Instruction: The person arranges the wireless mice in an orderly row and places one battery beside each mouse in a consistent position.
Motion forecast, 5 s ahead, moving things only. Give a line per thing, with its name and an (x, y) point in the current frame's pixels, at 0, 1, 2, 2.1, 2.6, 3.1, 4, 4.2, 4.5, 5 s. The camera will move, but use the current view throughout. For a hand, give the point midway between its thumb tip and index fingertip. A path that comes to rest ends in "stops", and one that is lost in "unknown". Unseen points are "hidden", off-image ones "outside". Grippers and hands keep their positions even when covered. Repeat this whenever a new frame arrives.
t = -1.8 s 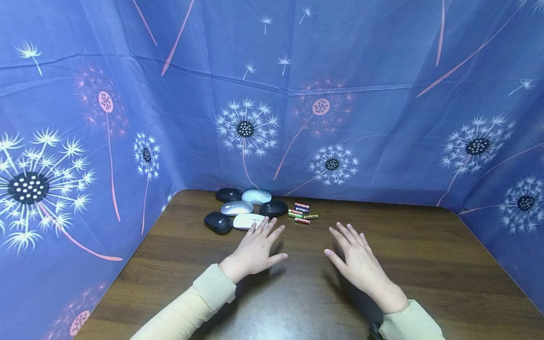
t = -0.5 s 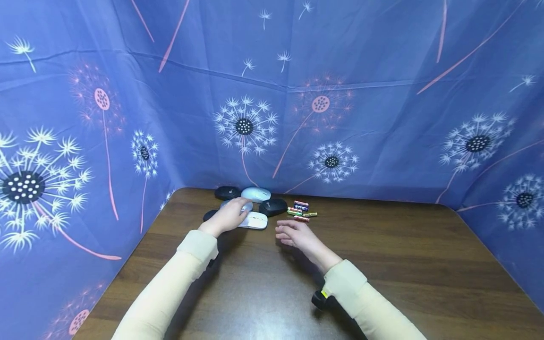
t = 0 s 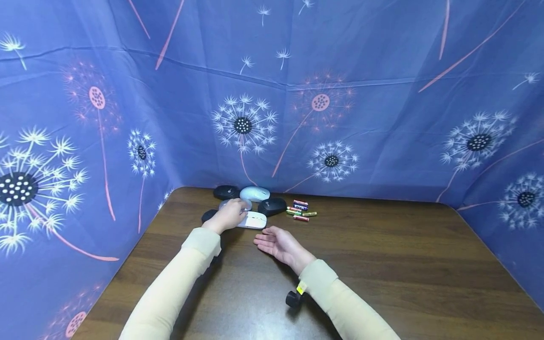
white wireless mouse: (253, 221) (256, 223) (259, 230) (259, 231) (261, 239) (258, 240) (261, 239) (264, 233) stops
left hand: (252, 210) (255, 216) (260, 220) (260, 222) (258, 231) (256, 234) (258, 235) (255, 234) (249, 229) (221, 215)
right hand: (269, 232) (271, 232) (277, 223) (277, 224) (276, 231) (274, 235) (276, 236) (279, 235) (279, 231) (266, 220)

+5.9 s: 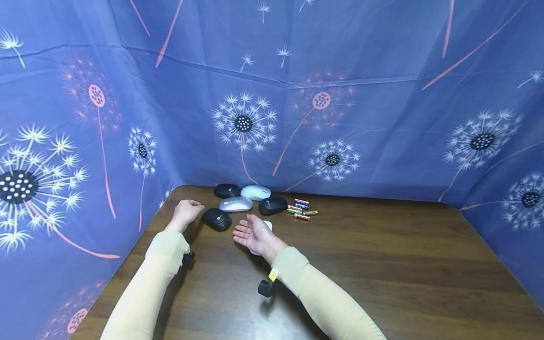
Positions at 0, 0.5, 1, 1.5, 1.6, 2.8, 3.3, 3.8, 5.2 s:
black mouse with white logo: (217, 219) (217, 219) (216, 218) (216, 219) (216, 219) (229, 210) (237, 203) (250, 203) (300, 205)
left hand: (205, 207) (206, 208) (210, 210) (210, 211) (211, 211) (222, 198) (234, 188) (253, 187) (298, 203)

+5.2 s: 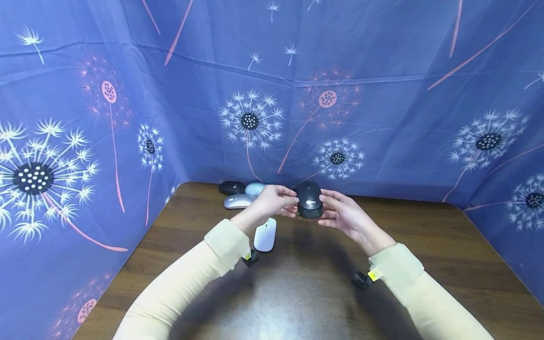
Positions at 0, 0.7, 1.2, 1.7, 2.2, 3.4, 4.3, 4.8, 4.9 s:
black mouse with white logo: (309, 200) (314, 220) (315, 231) (314, 238) stops
left hand: (303, 200) (311, 219) (312, 232) (311, 239) (311, 242) (311, 241) (309, 242) (300, 233) (296, 230)
right hand: (324, 196) (330, 216) (331, 229) (329, 237) (329, 240) (327, 239) (332, 237) (331, 226) (330, 223)

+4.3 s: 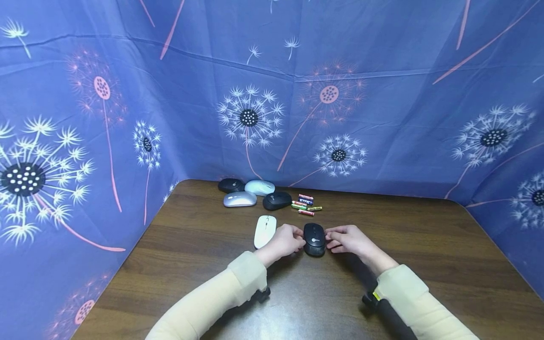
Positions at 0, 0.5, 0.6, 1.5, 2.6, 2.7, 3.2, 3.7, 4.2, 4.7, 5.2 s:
left hand: (310, 241) (301, 231) (296, 229) (249, 206) (244, 192) (245, 192) (248, 193) (248, 196) (245, 197) (241, 198) (238, 199)
right hand: (333, 236) (332, 224) (331, 222) (294, 204) (260, 205) (259, 206) (259, 204) stops

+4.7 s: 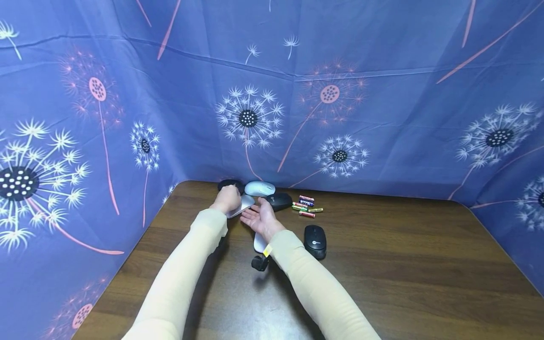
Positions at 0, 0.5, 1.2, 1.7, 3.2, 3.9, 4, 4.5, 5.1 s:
silver wireless mouse: (242, 205) (238, 208) (241, 204) (248, 201) (289, 205) (310, 224) (313, 225) (325, 226) (329, 222)
left hand: (241, 200) (237, 201) (237, 197) (246, 190) (288, 195) (310, 214) (313, 216) (320, 221) (324, 228)
right hand: (258, 204) (257, 204) (262, 197) (266, 196) (308, 195) (327, 214) (330, 216) (344, 218) (350, 217)

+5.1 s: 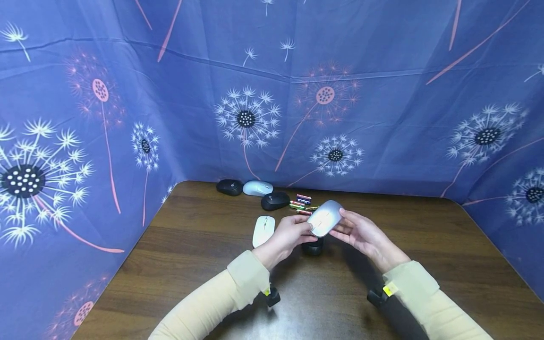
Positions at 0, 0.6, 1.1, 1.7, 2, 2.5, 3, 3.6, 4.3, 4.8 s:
silver wireless mouse: (325, 218) (325, 223) (328, 229) (328, 237) (329, 237) (344, 230) (357, 230) (358, 239) (354, 243) (354, 244)
left hand: (320, 224) (318, 226) (318, 225) (319, 229) (320, 226) (332, 225) (344, 228) (354, 240) (353, 246) (355, 247)
right hand: (345, 213) (348, 217) (346, 224) (340, 232) (342, 232) (360, 227) (374, 228) (374, 237) (370, 243) (371, 245)

